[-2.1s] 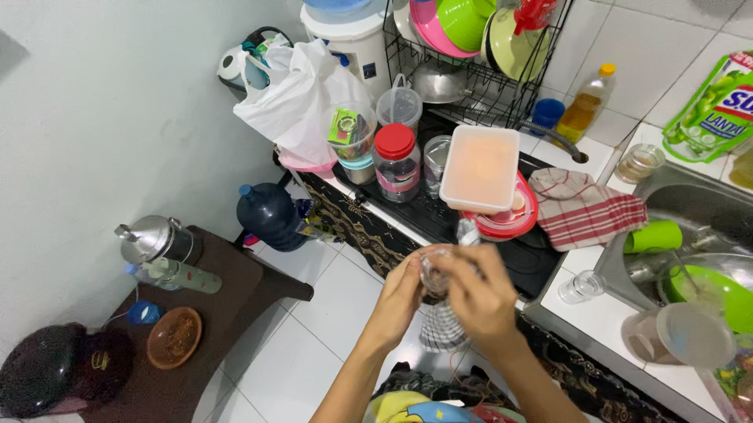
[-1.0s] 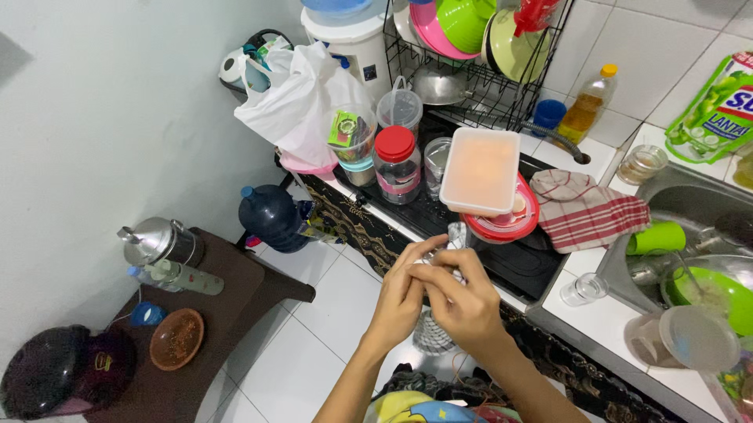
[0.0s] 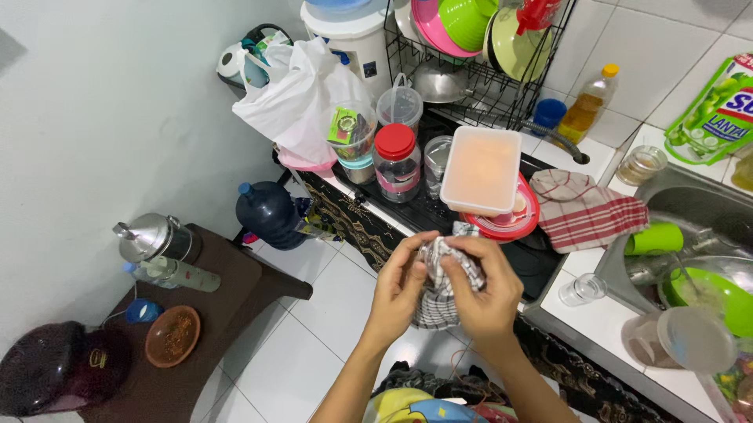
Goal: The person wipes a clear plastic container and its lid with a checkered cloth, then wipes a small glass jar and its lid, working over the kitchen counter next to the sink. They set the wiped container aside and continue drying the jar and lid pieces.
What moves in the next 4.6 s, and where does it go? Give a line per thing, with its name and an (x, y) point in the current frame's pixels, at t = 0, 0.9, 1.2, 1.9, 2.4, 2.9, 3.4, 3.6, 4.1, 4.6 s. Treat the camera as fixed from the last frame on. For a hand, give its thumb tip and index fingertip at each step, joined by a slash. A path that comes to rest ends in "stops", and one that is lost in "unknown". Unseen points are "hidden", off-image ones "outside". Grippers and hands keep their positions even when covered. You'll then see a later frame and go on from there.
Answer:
black-and-white checkered cloth: (442, 288) (445, 304) (452, 321) (452, 323) (435, 322) (432, 322) (436, 334) (435, 299) (434, 309) (429, 299)
small clear round lid: (427, 258) (432, 266) (426, 269) (432, 276) (429, 265) (426, 251) (407, 246) (414, 249) stops
left hand: (425, 262)/(434, 237) (422, 265)/(440, 245) (419, 260)/(433, 245) (420, 272)/(441, 252) (407, 269)/(425, 245) (417, 262)/(415, 243) (406, 255)/(396, 236) (421, 263)/(406, 243) (431, 274)/(413, 254) (419, 268)/(407, 251)
right hand: (450, 257)/(458, 241) (445, 259)/(445, 249) (432, 279)/(425, 262) (454, 270)/(451, 258) (449, 258)/(437, 249) (443, 257)/(422, 257) (444, 265)/(436, 256) (441, 258)/(445, 246) (439, 262)/(445, 250) (433, 263)/(441, 256)

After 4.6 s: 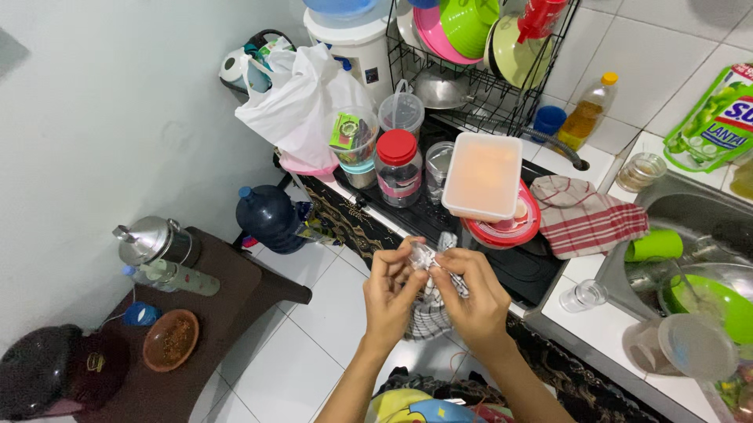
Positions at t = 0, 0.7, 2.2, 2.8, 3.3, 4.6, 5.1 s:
black-and-white checkered cloth: (432, 303) (452, 311) (430, 292) (413, 287) (343, 322) outside outside
small clear round lid: (421, 256) (440, 271) (420, 239) (382, 253) (362, 265) (543, 388) (605, 374)
left hand: (422, 272)/(410, 255) (423, 261)/(445, 248) (396, 243)/(421, 228) (381, 275)/(362, 227) (350, 281)/(345, 238) (563, 422)/(560, 374) (652, 421)/(633, 370)
right hand: (435, 267)/(444, 260) (459, 253)/(463, 250) (424, 260)/(430, 249) (415, 244)/(420, 236) (363, 298)/(360, 272) outside/(631, 405) outside/(716, 418)

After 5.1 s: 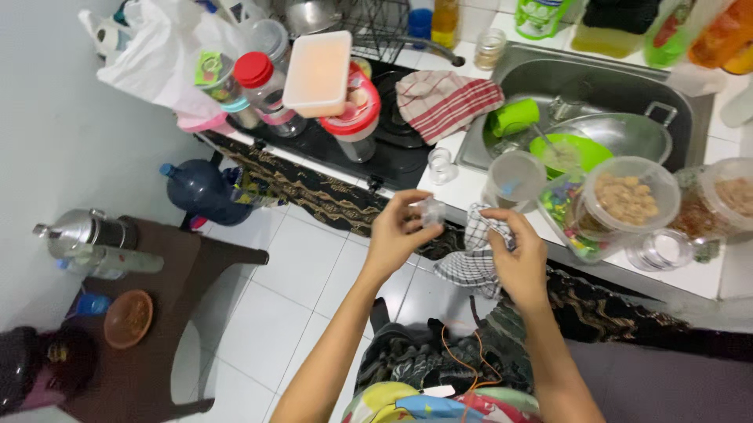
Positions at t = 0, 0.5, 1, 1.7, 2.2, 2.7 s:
black-and-white checkered cloth: (473, 256) (527, 264) (536, 253) (469, 202) (388, 237) (316, 260)
small clear round lid: (428, 213) (518, 171) (532, 180) stops
small clear glass jar: (441, 165) (441, 165) (465, 159) (429, 188) (360, 221) (319, 237)
left hand: (441, 229)/(429, 195) (529, 189)/(532, 150) (490, 172)/(482, 140) (440, 192)/(436, 166) (368, 219)/(349, 196) (279, 244)/(285, 224)
right hand: (490, 232)/(487, 213) (554, 250)/(557, 232) (559, 238)/(560, 220) (489, 190)/(489, 171) (399, 170)/(390, 182) (323, 234)/(331, 229)

